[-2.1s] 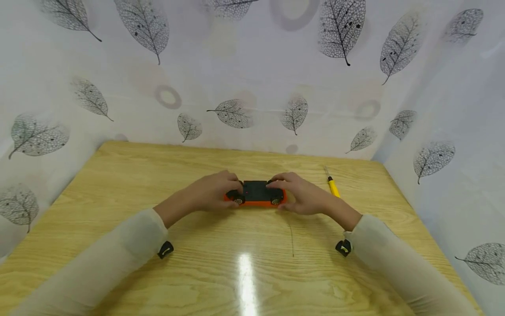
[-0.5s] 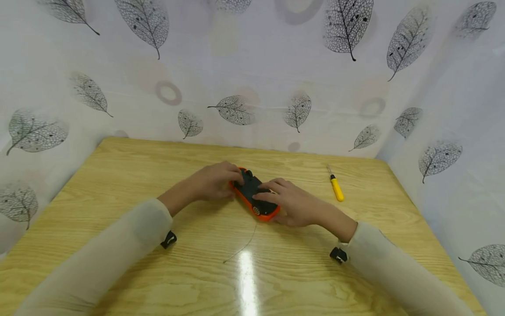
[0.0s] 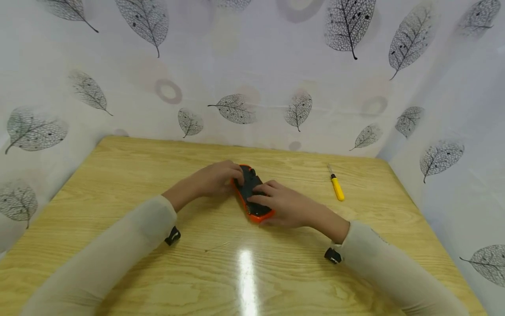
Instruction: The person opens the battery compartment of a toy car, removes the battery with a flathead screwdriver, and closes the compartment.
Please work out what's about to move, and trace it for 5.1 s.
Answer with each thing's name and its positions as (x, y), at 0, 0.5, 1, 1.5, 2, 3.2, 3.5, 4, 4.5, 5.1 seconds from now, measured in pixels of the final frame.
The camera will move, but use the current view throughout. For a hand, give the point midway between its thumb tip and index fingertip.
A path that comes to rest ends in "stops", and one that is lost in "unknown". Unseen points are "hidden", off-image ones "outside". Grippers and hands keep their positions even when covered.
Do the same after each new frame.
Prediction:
right hand: (253, 214) (247, 218) (250, 215) (261, 193) stops

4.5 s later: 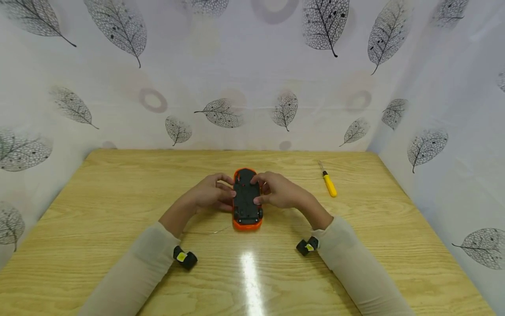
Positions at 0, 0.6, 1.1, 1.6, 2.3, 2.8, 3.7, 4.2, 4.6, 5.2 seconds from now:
black battery cover: (246, 197) (246, 197) (246, 197) (245, 197) (245, 196) (246, 195) (250, 185) (268, 173) (273, 165) (276, 170)
right hand: (251, 193) (251, 193) (252, 193) (251, 193) (252, 191) (252, 184) (259, 175) (275, 162) (280, 155) (281, 160)

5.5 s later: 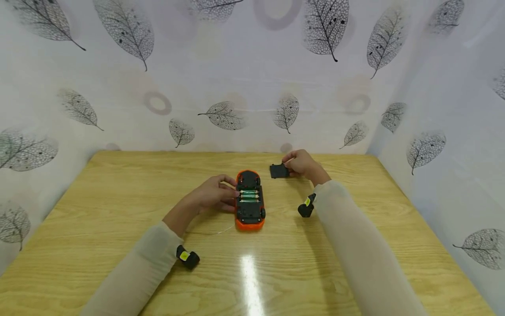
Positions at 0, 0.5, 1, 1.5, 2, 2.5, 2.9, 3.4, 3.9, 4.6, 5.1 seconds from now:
yellow screwdriver: (329, 182) (329, 182) (329, 182) (329, 182) (329, 182) (329, 182) (328, 183) (328, 183) (322, 177) (293, 174) (278, 177)
right hand: (284, 163) (284, 164) (284, 163) (294, 159) (309, 163) (321, 173) (326, 177) (325, 181) (320, 177) (291, 175) (277, 180)

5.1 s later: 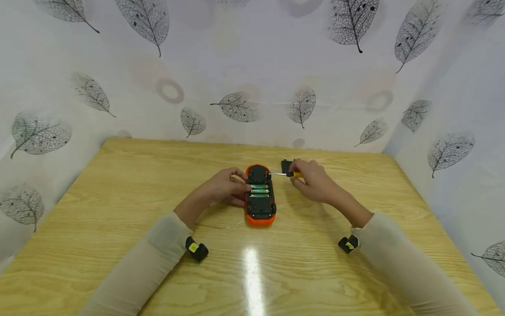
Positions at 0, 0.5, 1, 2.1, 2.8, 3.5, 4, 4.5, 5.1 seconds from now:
yellow screwdriver: (294, 175) (288, 178) (288, 177) (284, 177) (282, 176) (282, 176) (288, 176) (288, 177) (278, 176)

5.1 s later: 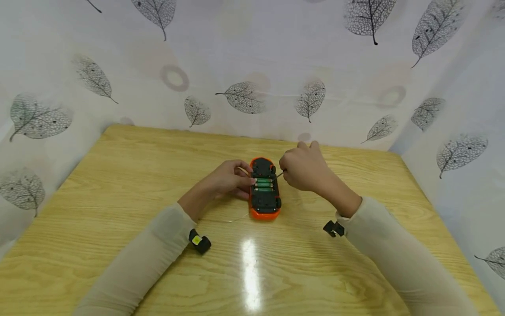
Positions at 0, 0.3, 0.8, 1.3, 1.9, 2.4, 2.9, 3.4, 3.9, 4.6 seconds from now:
yellow screwdriver: (284, 172) (282, 172) (292, 170) (293, 175) (297, 175) (287, 179) (293, 176) (299, 179) (298, 180) (294, 180)
right hand: (291, 171) (292, 168) (286, 174) (285, 179) (291, 179) (290, 180) (286, 179) (291, 183) (291, 184) (287, 184)

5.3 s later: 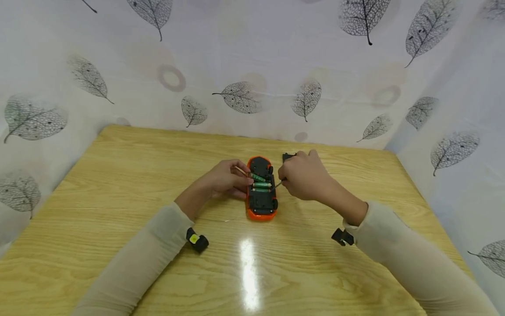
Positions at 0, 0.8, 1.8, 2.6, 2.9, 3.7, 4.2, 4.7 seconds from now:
yellow screwdriver: (282, 183) (294, 182) (299, 182) (320, 170) (327, 163) (350, 171) (356, 175) (357, 176)
right hand: (285, 184) (286, 187) (292, 186) (314, 171) (322, 165) (342, 161) (350, 165) (349, 166)

